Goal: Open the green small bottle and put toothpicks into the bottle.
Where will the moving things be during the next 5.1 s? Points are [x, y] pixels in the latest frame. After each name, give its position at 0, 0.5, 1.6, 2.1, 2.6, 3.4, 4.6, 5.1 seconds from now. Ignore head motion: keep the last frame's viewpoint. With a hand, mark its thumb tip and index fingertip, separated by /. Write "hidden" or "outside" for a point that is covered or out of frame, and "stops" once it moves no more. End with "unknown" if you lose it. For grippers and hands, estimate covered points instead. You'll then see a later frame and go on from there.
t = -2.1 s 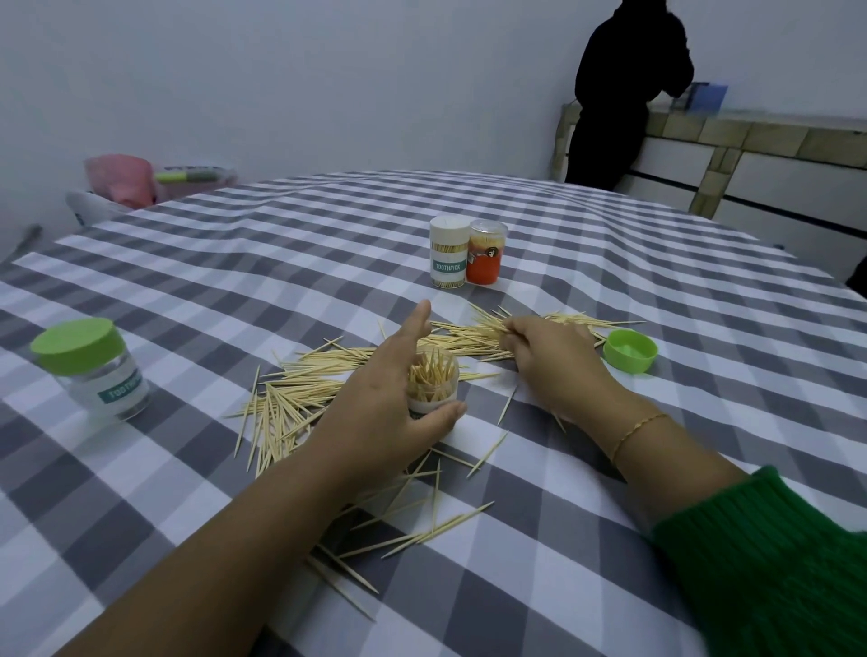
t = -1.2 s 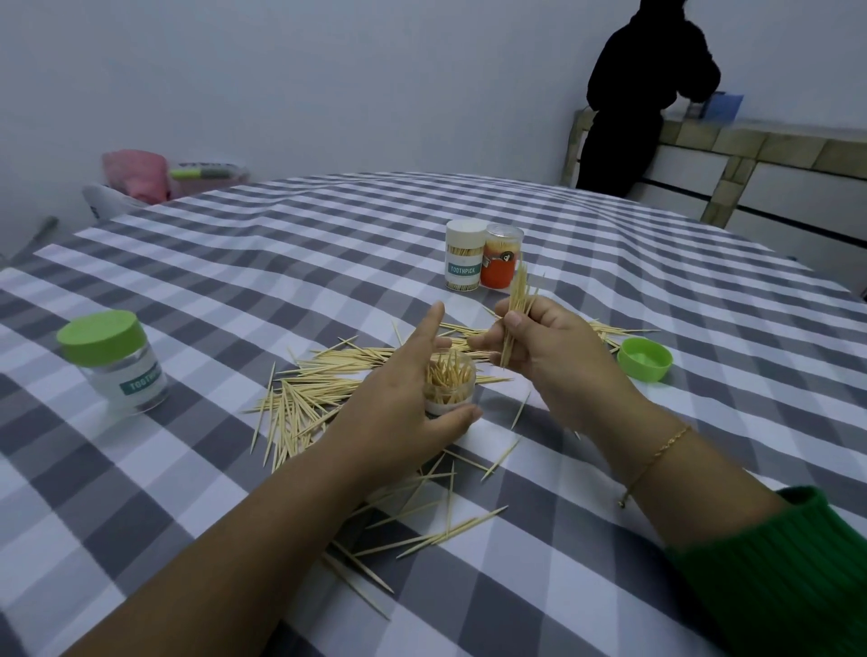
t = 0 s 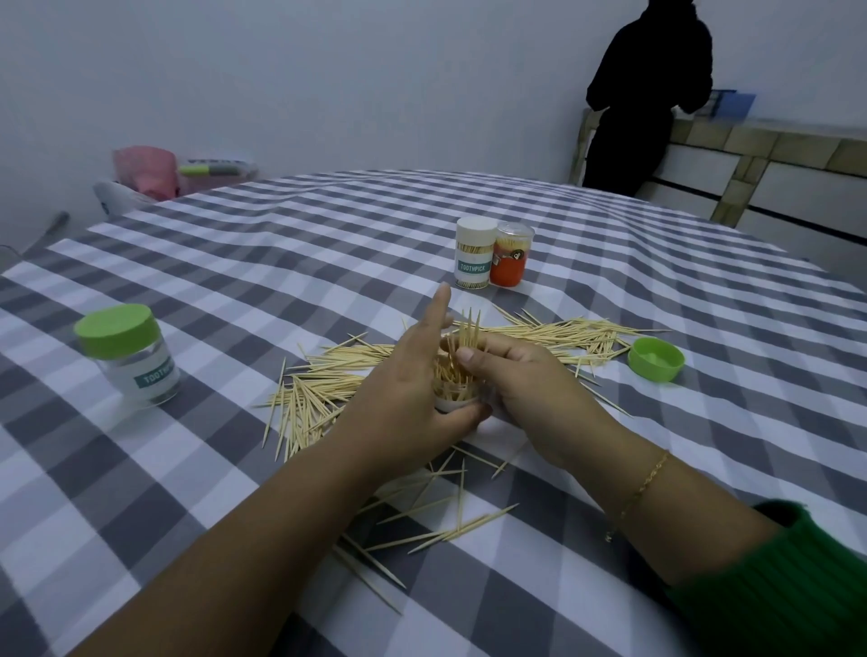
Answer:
bunch of toothpicks: hidden hidden hidden hidden hidden hidden [528, 326] [532, 287]
left hand: [490, 404]/[448, 276] [498, 407]/[483, 297] [494, 397]/[496, 333] [501, 400]/[496, 335] [500, 402]/[496, 337] [498, 402]/[497, 334] [494, 397]/[468, 286] [499, 396]/[450, 293]
right hand: [459, 352]/[435, 343] [507, 301]/[470, 314] [611, 378]/[609, 391] [563, 356]/[552, 365] [580, 379]/[587, 393] [555, 369]/[551, 374] [542, 330]/[526, 330] [526, 281]/[514, 275]

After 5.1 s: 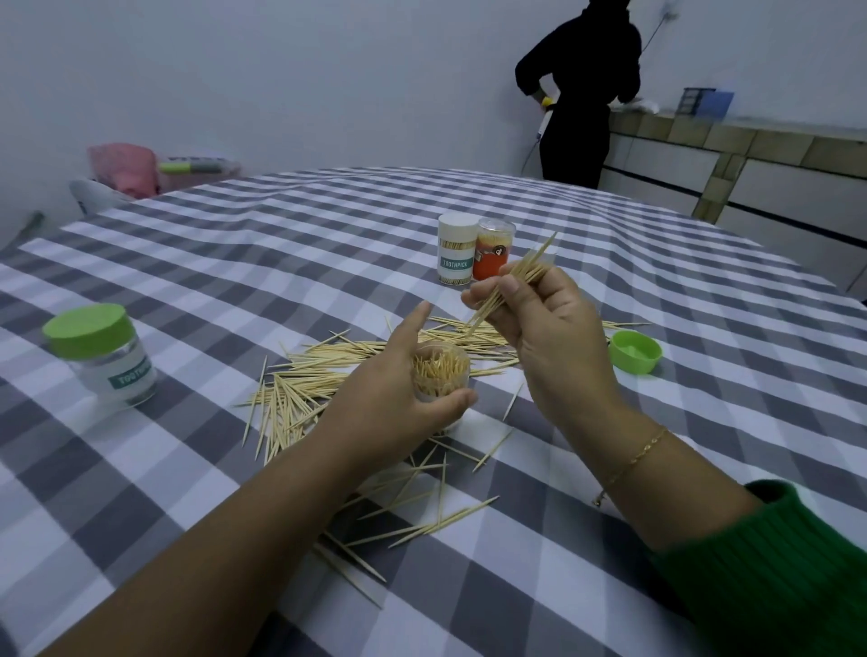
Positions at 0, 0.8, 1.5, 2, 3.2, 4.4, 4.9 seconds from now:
bunch of toothpicks: [509, 282] [455, 327] hidden hidden hidden hidden hidden
bunch of toothpicks: hidden hidden hidden hidden hidden [468, 315] [443, 350]
left hand: [479, 390]/[429, 288] [477, 390]/[429, 290] [467, 395]/[418, 280] [477, 391]/[401, 277] [474, 397]/[434, 300] [480, 400]/[431, 293] [481, 410]/[435, 266]
right hand: [504, 276]/[491, 270] [439, 327]/[431, 311] [431, 336]/[417, 297] [449, 331]/[434, 293] [546, 346]/[537, 345] [458, 319]/[436, 324] [442, 347]/[428, 340]

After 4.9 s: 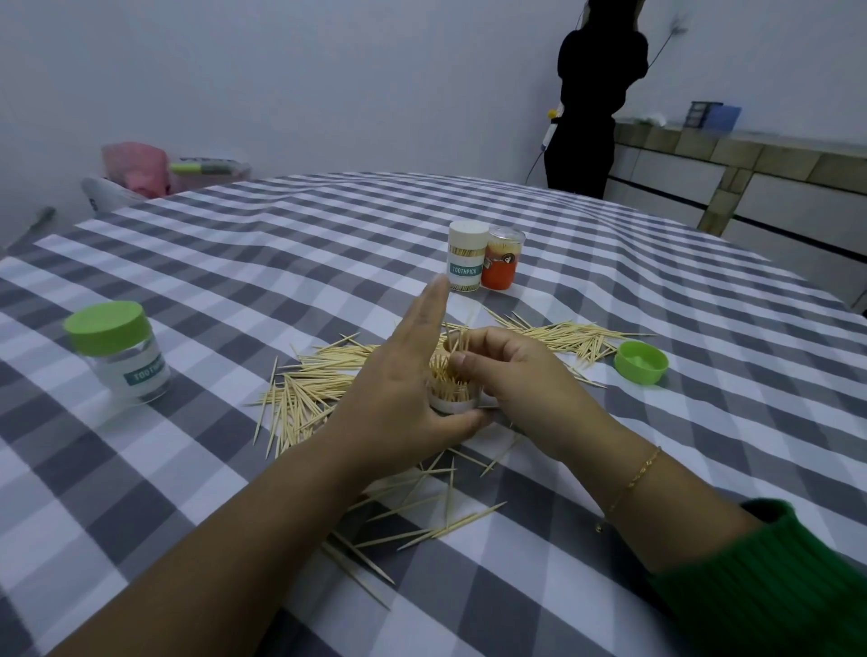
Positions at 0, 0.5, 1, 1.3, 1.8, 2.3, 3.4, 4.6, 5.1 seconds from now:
bunch of toothpicks: hidden hidden hidden hidden hidden hidden [518, 309] [457, 348] [460, 357]
left hand: [491, 415]/[450, 273] [485, 407]/[465, 295] [484, 401]/[470, 294] [487, 407]/[490, 306] [482, 408]/[511, 354] [485, 404]/[491, 342] [488, 409]/[472, 301] [485, 407]/[441, 279] [483, 404]/[466, 297]
right hand: [453, 352]/[439, 345] [469, 324]/[455, 326] [450, 350]/[433, 347] [520, 301]/[498, 295] [577, 365]/[572, 372] [539, 341]/[530, 300] [511, 301]/[497, 301] [455, 349]/[432, 343] [462, 315]/[447, 326]

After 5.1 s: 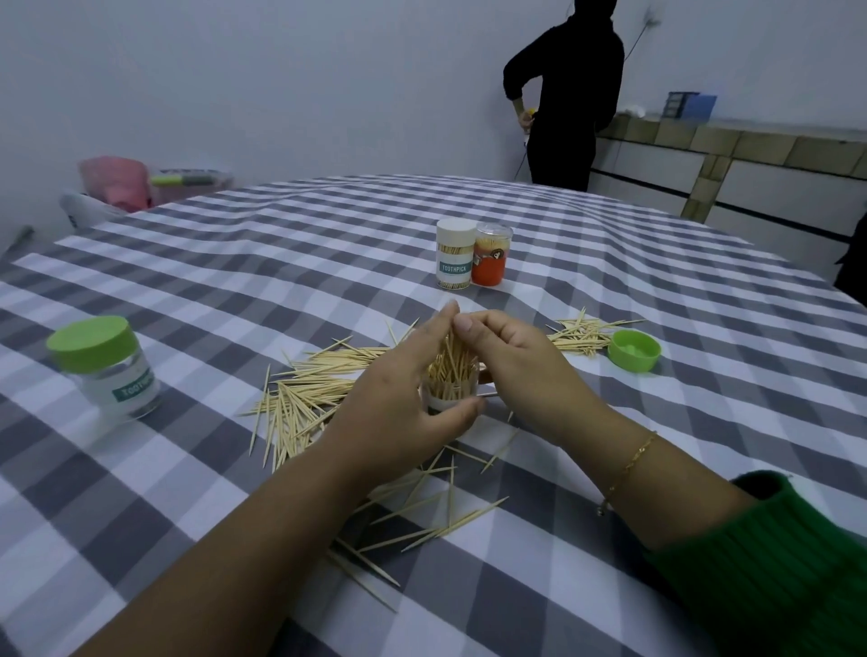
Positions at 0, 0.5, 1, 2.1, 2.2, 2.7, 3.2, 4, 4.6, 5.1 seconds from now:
bunch of toothpicks: hidden hidden hidden hidden hidden [477, 334] [492, 340] [486, 278] [459, 315] [446, 351]
left hand: [480, 400]/[457, 293] [485, 401]/[422, 280] [482, 405]/[414, 292] [488, 401]/[450, 310] [488, 402]/[452, 313] [486, 399]/[453, 312] [486, 403]/[451, 313] [490, 404]/[446, 309] [488, 402]/[418, 295] [487, 401]/[447, 302]
right hand: [454, 312]/[440, 324] [459, 313]/[446, 276] [438, 341]/[415, 318] [470, 313]/[451, 305] [498, 321]/[480, 302] [484, 343]/[490, 306] [512, 329]/[500, 337] [485, 277]/[467, 276] [453, 321]/[434, 322] [452, 334]/[443, 297]

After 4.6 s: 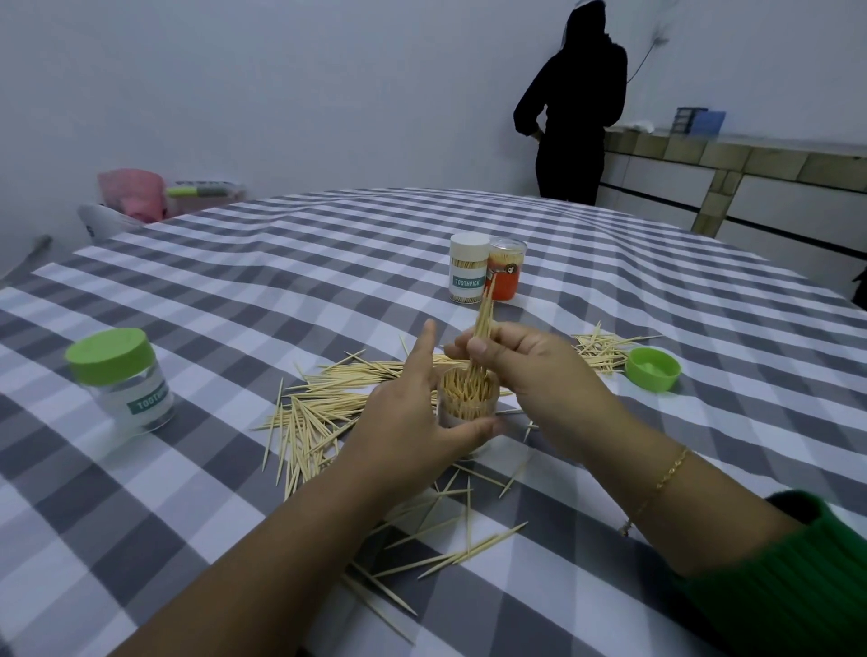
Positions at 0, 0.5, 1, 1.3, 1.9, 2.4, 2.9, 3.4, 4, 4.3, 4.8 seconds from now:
open clear toothpick bottle: [469, 401] [468, 401] [460, 407] [451, 403] [460, 401] [461, 396] stops
bunch of toothpicks: [482, 335] [468, 371] hidden hidden hidden hidden hidden hidden hidden hidden hidden
bunch of toothpicks: hidden hidden hidden hidden [596, 355] hidden hidden hidden [535, 335] [520, 330] [500, 318]
left hand: [505, 421]/[433, 310] [504, 420]/[463, 318] [494, 419]/[413, 299] [483, 409]/[401, 299] [498, 416]/[412, 308] [500, 415]/[451, 322] [501, 414]/[451, 319] [501, 417]/[450, 320] [502, 419]/[452, 321] [502, 418]/[452, 322] [504, 419]/[459, 326]
right hand: [469, 337]/[451, 338] [468, 351]/[459, 313] [465, 353]/[445, 319] [455, 366]/[438, 341] [481, 336]/[457, 358] [582, 363]/[566, 322] [571, 349]/[555, 350] [551, 361]/[561, 357] [528, 326]/[514, 332] [515, 313]/[500, 315] [492, 306]/[476, 305]

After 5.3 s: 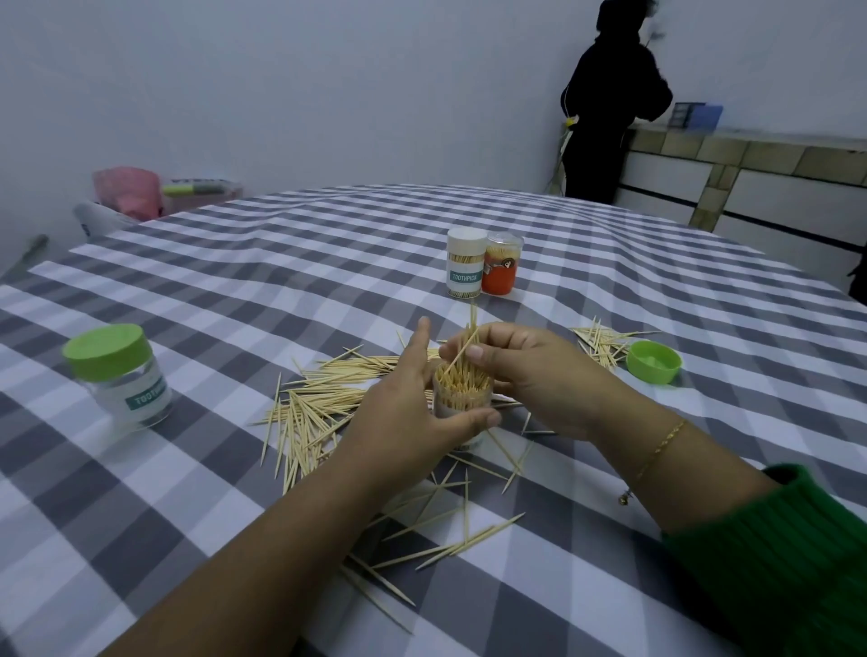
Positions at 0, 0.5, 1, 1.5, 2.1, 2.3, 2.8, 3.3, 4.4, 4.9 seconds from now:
bunch of toothpicks: hidden hidden hidden hidden hidden hidden [524, 357] hidden [512, 322] [528, 291]
left hand: [500, 415]/[427, 306] [502, 412]/[459, 316] [498, 410]/[476, 333] [500, 408]/[471, 316] [497, 408]/[450, 311] [489, 403]/[426, 300] [500, 410]/[466, 319] [500, 408]/[471, 321] [499, 408]/[469, 322] [502, 409]/[463, 319]
right hand: [465, 349]/[441, 351] [480, 311]/[461, 311] [475, 353]/[442, 342] [469, 346]/[453, 338] [470, 342]/[451, 326] [450, 347]/[432, 329] [586, 351]/[562, 326] [513, 361]/[501, 313] [525, 327]/[507, 334] [523, 276]/[505, 270]

